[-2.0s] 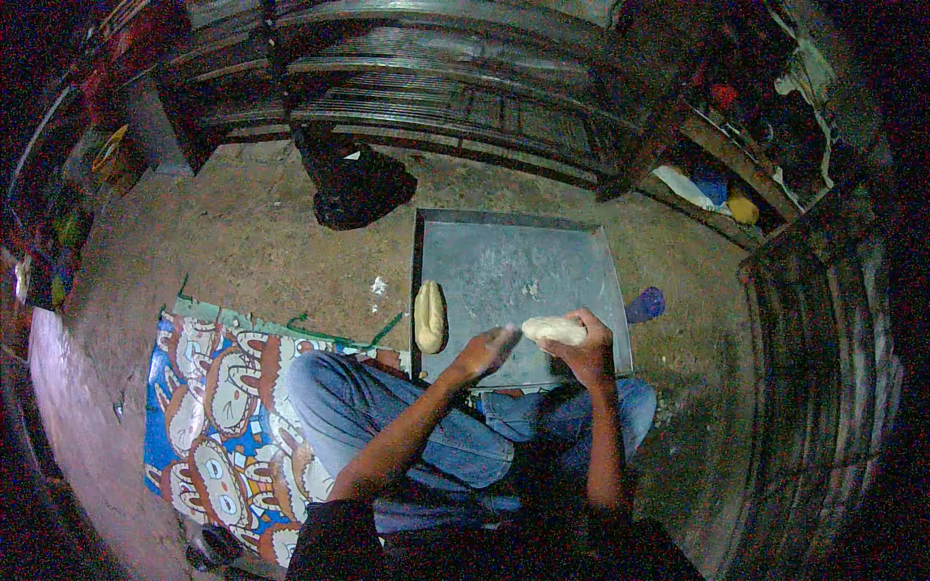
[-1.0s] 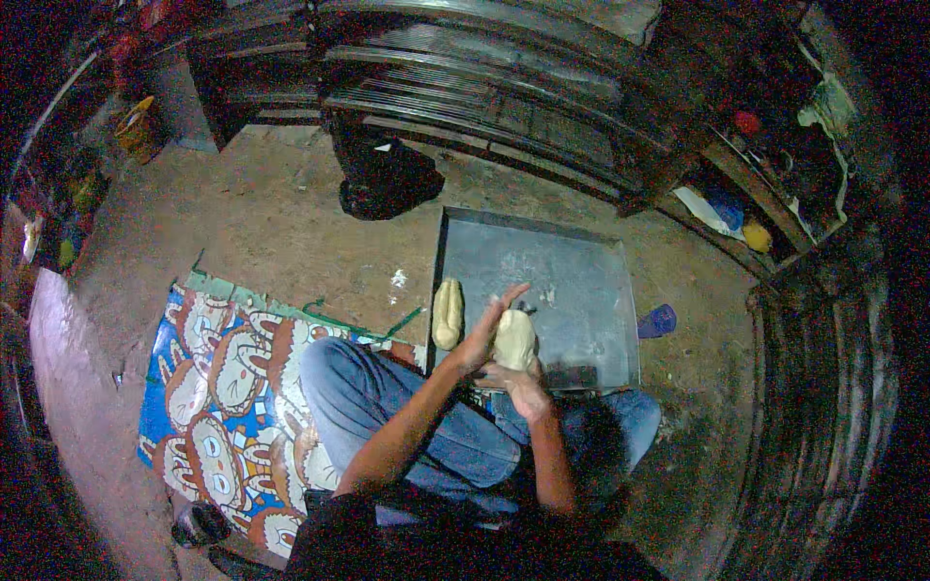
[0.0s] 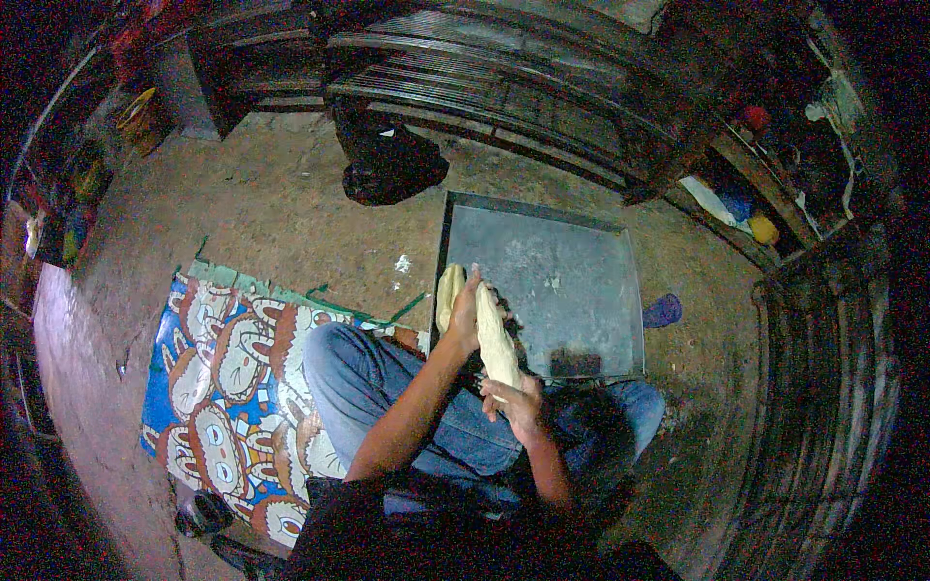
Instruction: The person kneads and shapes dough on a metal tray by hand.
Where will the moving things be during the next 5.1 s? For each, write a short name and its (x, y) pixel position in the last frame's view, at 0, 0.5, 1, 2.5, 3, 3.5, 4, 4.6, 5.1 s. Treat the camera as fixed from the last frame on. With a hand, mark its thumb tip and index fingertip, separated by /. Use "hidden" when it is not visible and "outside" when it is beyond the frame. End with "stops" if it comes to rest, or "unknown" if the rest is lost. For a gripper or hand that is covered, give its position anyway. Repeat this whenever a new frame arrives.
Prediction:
pale dough piece: (497, 343) (493, 322) (532, 341) (492, 372) (491, 362) (505, 343) (530, 343) (502, 322) (511, 345)
left hand: (473, 263)/(489, 287) (512, 275)/(509, 292) (463, 256)/(502, 243) (462, 257)/(465, 279) (441, 247)/(443, 271) (415, 244)/(446, 261) (459, 255)/(533, 260) (456, 261)/(488, 277) (477, 268)/(499, 243)
right hand: (488, 383)/(486, 374) (520, 399)/(560, 339) (505, 359)/(514, 336) (491, 432)/(495, 420) (499, 435)/(520, 405) (553, 405)/(569, 378) (569, 339)/(571, 308) (549, 305)/(562, 286) (509, 366)/(497, 348)

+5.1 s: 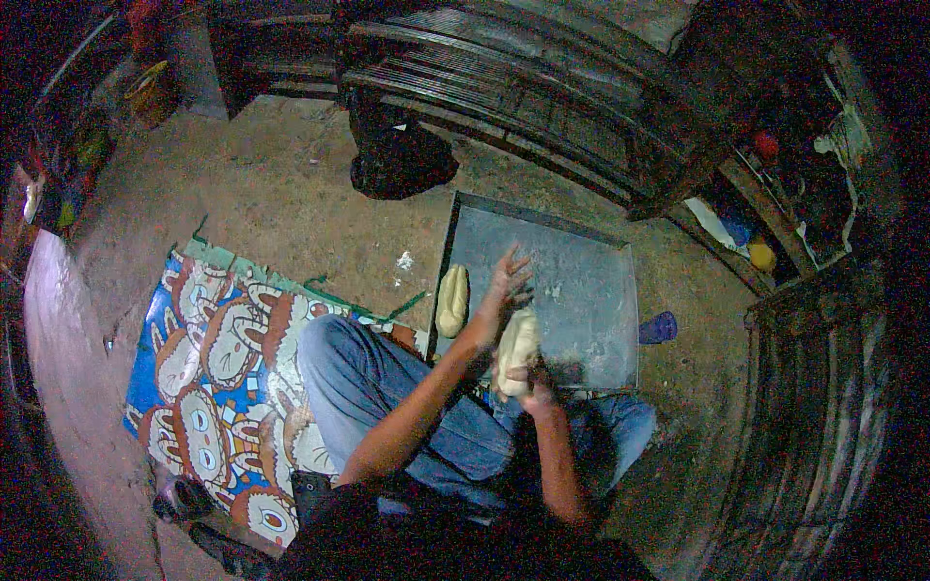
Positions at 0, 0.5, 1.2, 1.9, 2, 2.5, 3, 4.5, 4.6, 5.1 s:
pale dough piece: (517, 352) (526, 338) (500, 362) (502, 369) (512, 377) (538, 366) (535, 360) (559, 361) (560, 358) (550, 359)
left hand: (495, 271)/(517, 248) (546, 318)/(546, 310) (496, 270)/(496, 274) (475, 249)/(476, 267) (469, 248)/(473, 264) (479, 249)/(525, 257) (507, 294)/(559, 298) (563, 374)/(568, 372) (561, 371)/(567, 370) (548, 366)/(552, 377)
right hand: (514, 373)/(503, 354) (509, 355)/(522, 331) (479, 404)/(487, 401) (507, 436)/(529, 412) (523, 434)/(548, 407) (586, 408)/(599, 375) (535, 321)/(552, 293) (578, 316)/(579, 317) (587, 313)/(583, 311) (594, 350)/(562, 307)

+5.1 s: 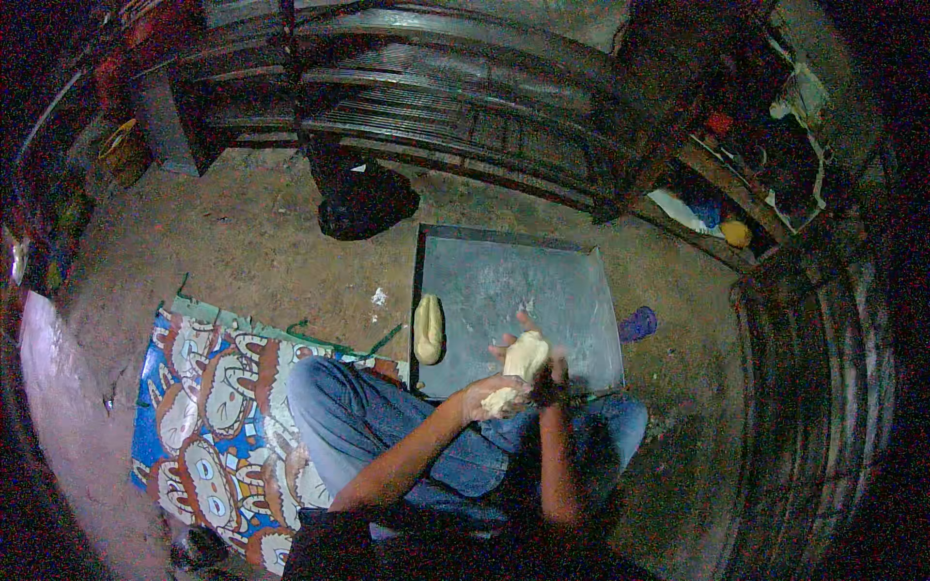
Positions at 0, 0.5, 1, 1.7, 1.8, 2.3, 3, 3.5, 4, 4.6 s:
pale dough piece: (520, 370) (543, 370) (564, 357) (514, 371) (509, 364) (490, 360) (594, 369) (507, 379) (523, 377) (543, 363)
left hand: (520, 377)/(526, 388) (541, 383)/(548, 387) (554, 390)/(558, 395) (495, 348)/(545, 354) (489, 345)/(537, 350) (474, 340)/(515, 331) (453, 315)/(481, 315) (498, 364)/(524, 361) (531, 404)/(533, 379) (542, 395)/(539, 371)
right hand: (559, 355)/(523, 320) (552, 324)/(557, 326) (583, 287)/(581, 291) (516, 367)/(513, 343) (484, 396)/(484, 367) (535, 368)/(565, 326) (591, 365)/(579, 356) (528, 352)/(553, 328) (515, 364)/(521, 344) (546, 330)/(551, 325)

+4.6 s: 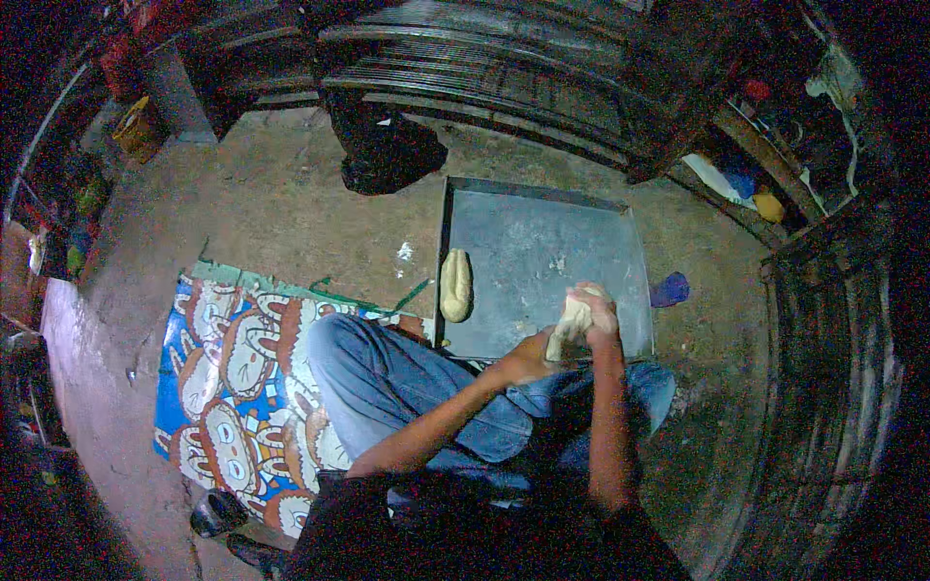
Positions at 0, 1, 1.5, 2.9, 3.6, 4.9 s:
pale dough piece: (570, 324) (569, 342) (546, 344) (590, 315) (527, 331) (546, 340)
left hand: (567, 358)/(565, 331) (571, 352)/(576, 362) (558, 365)/(554, 364) (571, 339)/(585, 352) (508, 305)/(543, 313) (550, 353)/(558, 340)
right hand: (573, 289)/(579, 283) (582, 297)/(579, 296) (645, 283)/(632, 279) (626, 236)/(619, 244) (519, 353)/(515, 322) (536, 308)/(553, 311)

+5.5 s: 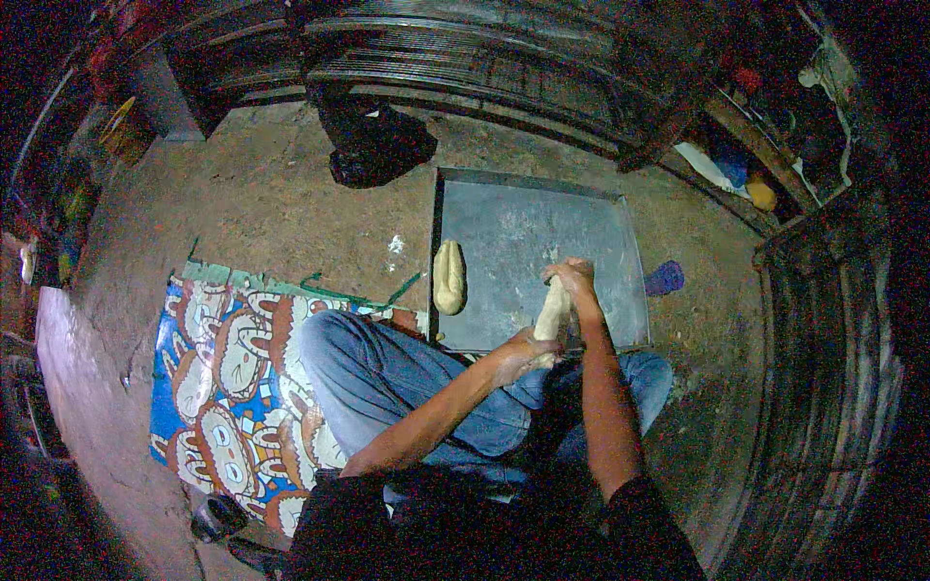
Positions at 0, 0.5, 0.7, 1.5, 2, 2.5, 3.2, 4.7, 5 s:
pale dough piece: (552, 317) (540, 312) (542, 322) (559, 300) (575, 299) (529, 337) (529, 323) (488, 280) (522, 283)
left hand: (558, 343)/(563, 334) (540, 339)/(547, 323) (541, 343)/(550, 341) (553, 331)/(560, 333) (546, 317)/(575, 331) (501, 311)/(546, 319) (535, 358)/(519, 293) (462, 238)/(489, 257) (517, 253)/(506, 233)
right hand: (547, 269)/(555, 272) (587, 293)/(552, 285) (569, 298)/(541, 286) (561, 258)/(567, 256) (583, 250)/(581, 241) (510, 351)/(524, 309) (523, 328)/(521, 301) (553, 277)/(542, 256) (506, 305)/(526, 260)

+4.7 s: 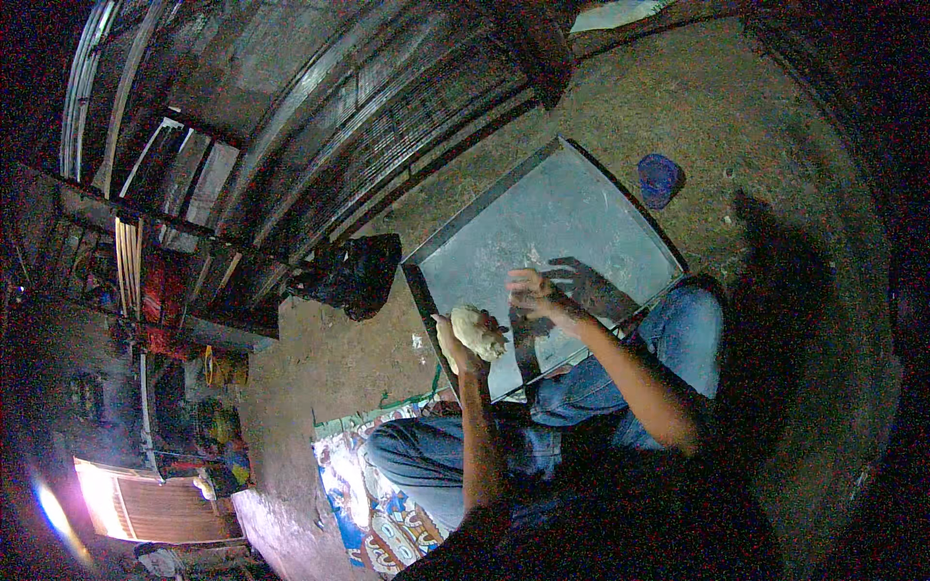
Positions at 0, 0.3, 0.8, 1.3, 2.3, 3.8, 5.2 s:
pale dough piece: (478, 333) (495, 322) (501, 337) (467, 335) (491, 332) (538, 295) (530, 286)
left hand: (431, 320)/(465, 314) (456, 313)/(452, 294) (510, 307)/(510, 307) (418, 290)/(433, 302) (477, 301)/(484, 305) (543, 358)/(488, 314) (553, 356)/(493, 312)
right hand: (511, 301)/(507, 279) (496, 349)/(495, 294) (502, 371)/(494, 350) (484, 378)/(490, 319) (507, 366)/(502, 331) (507, 324)/(515, 284) (487, 282)/(482, 256)

